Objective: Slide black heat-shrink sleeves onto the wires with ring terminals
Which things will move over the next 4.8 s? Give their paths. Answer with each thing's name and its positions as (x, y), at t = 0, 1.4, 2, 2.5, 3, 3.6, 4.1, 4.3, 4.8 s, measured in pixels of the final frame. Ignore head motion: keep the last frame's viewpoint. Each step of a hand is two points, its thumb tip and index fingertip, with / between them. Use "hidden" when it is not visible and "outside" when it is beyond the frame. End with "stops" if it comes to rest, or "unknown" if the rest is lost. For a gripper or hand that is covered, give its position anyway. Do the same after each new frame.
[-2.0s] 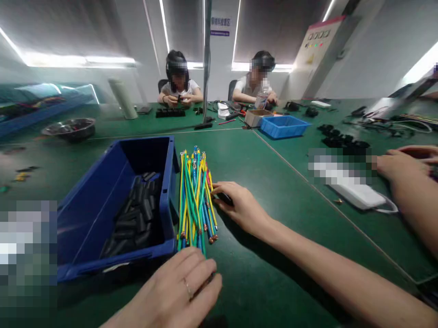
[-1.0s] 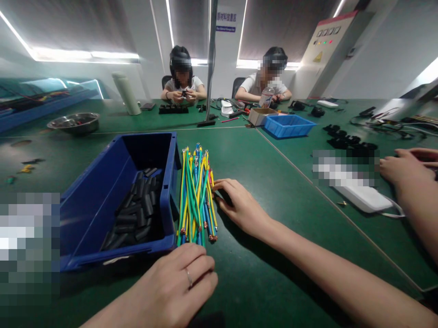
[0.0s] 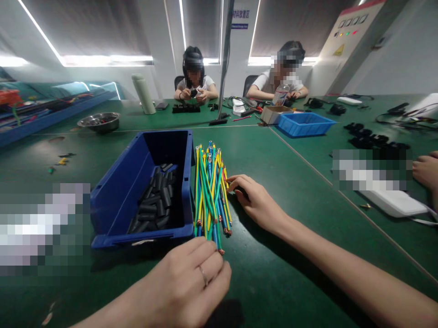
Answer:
short yellow-green wire with ring terminal: hidden (227, 178) (229, 181) (231, 182) (231, 178) (238, 182) (238, 181) (231, 187) (229, 196)
left hand: (225, 275)/(231, 272) (238, 254)/(242, 240) (231, 245)/(238, 243) (223, 253)/(232, 238) (224, 259)/(233, 247) (171, 194)/(174, 191) (176, 201)/(175, 202) (174, 204)/(171, 207) (177, 214)/(163, 226)
right hand: (240, 194)/(230, 195) (232, 191)/(223, 177) (230, 195)/(225, 183) (236, 195)/(224, 183) (246, 193)/(229, 178) (237, 186)/(233, 185) (242, 184)/(238, 184) (234, 191)/(232, 191) (226, 201)/(226, 199)

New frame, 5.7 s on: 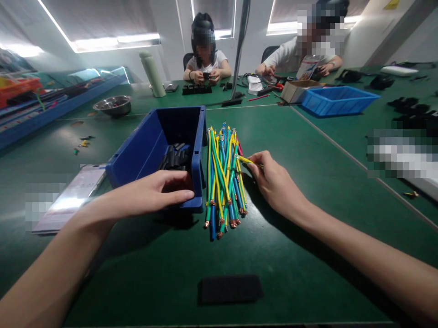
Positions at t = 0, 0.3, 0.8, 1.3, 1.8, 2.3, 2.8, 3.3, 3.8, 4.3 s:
short yellow-green wire with ring terminal: (250, 162) (244, 144) (221, 149) (247, 156) (251, 157) (247, 208) (248, 198) (246, 205) (242, 201) (245, 210)
black heat-shrink sleeve: hidden hidden hidden (180, 189) (217, 200) (211, 201) (214, 199) (216, 206) (212, 205) (221, 213)
left hand: (197, 194)/(202, 193) (198, 194)/(198, 198) (197, 195)/(208, 189) (194, 201)/(191, 201) (216, 212)/(223, 193) (214, 205)/(219, 191) (219, 209)/(223, 192) (223, 214)/(226, 200) (219, 211)/(222, 201) (227, 220)/(227, 202)
right hand: (249, 165)/(250, 166) (245, 146)/(246, 150) (222, 152)/(224, 153) (243, 156)/(245, 158) (254, 161)/(255, 164) (250, 209)/(239, 207) (252, 200)/(245, 198) (248, 207)/(239, 205) (249, 203)/(246, 200) (249, 211)/(237, 209)

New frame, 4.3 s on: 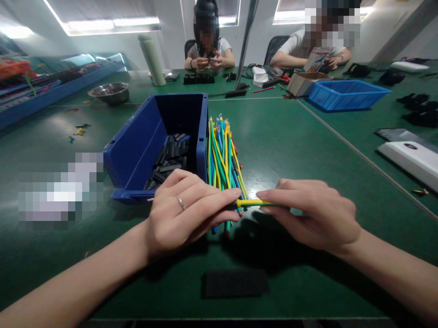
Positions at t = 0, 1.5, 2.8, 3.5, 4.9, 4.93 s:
short yellow-green wire with ring terminal: (256, 203) (259, 180) (261, 182) (258, 180) (255, 175) (255, 175)
black heat-shrink sleeve: (230, 205) (235, 181) (241, 181) (238, 180) stops
left hand: (237, 213)/(238, 193) (212, 192)/(217, 178) (211, 182)/(224, 169) (213, 183)/(223, 171) (209, 182)/(217, 182) (209, 183)/(217, 182)
right hand: (261, 204)/(247, 201) (261, 182)/(268, 177) (260, 184)/(249, 177) (256, 188)/(248, 178) (260, 179)/(257, 176) (260, 179)/(258, 176)

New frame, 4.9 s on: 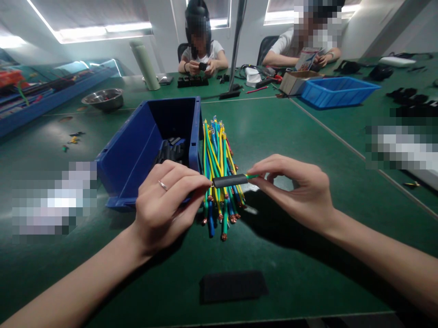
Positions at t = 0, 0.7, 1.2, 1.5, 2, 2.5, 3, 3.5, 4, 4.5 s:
short yellow-green wire with ring terminal: (248, 177) (246, 184) (263, 155) (255, 160) (255, 159) (254, 151) (256, 151) (258, 146) (279, 137) (311, 131)
black heat-shrink sleeve: (230, 180) (226, 184) (254, 150) (251, 151) (252, 149) (252, 142) (254, 142) (253, 139) (272, 132) (305, 126)
left hand: (203, 186)/(210, 186) (199, 187)/(205, 186) (185, 172)/(187, 172) (186, 177)/(183, 187) stops
right hand: (253, 180)/(251, 178) (254, 188)/(246, 189) (265, 160)/(267, 160) (256, 168)/(256, 160) (260, 169)/(255, 168) (260, 163)/(253, 159) (266, 157)/(256, 156) (255, 161)/(254, 150) (276, 145)/(275, 141) (306, 135)/(305, 136)

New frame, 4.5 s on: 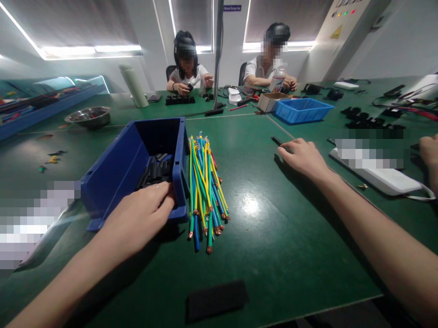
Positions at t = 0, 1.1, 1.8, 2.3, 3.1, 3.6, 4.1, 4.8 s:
short red wire with ring terminal: (214, 162) (214, 162) (215, 166) (218, 166) (232, 169) (235, 174) (243, 162) (234, 194)
black heat-shrink sleeve: hidden hidden hidden hidden (171, 204) (173, 210) (165, 208) (193, 198)
left hand: (173, 194)/(170, 205) (179, 198)/(179, 195) (183, 203)/(178, 196) (182, 203)/(174, 197) (180, 214)/(172, 209) (177, 214)/(174, 212) (172, 218)/(169, 208) (189, 206)/(194, 193)
right hand: (279, 148)/(279, 149) (273, 145)/(266, 146) (225, 189)/(213, 166) (230, 181)/(223, 179) (236, 177)/(230, 171) (240, 176)/(233, 173) (243, 166)/(241, 165) (237, 197)/(227, 190)

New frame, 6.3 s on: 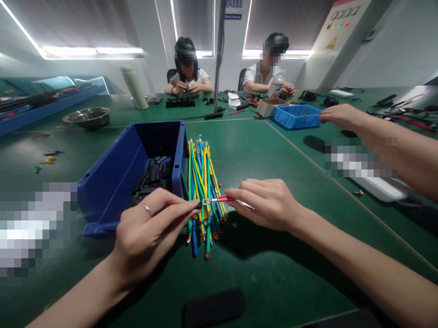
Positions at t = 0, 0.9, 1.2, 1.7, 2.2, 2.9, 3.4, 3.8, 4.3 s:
short red wire with ring terminal: (224, 200) (222, 208) (220, 210) (221, 209) (229, 202) (229, 208) (232, 206) (229, 206) (222, 196)
black heat-shrink sleeve: (196, 206) (202, 209) (203, 212) (207, 212) (213, 204) (215, 209) (219, 209) (217, 209) (205, 197)
left hand: (190, 215)/(201, 203) (192, 219)/(201, 209) (197, 220)/(206, 210) (204, 229)/(207, 200) (193, 213)/(201, 200) (197, 218)/(208, 206) (197, 220)/(209, 208) (197, 220)/(207, 208) (184, 204)/(191, 194)
right hand: (232, 204)/(228, 197) (230, 211)/(227, 202) (228, 214)/(225, 204) (227, 213)/(224, 205) (233, 206)/(230, 197) (231, 214)/(223, 198) (232, 211)/(223, 202) (230, 212)/(223, 200) (239, 199)/(232, 193)

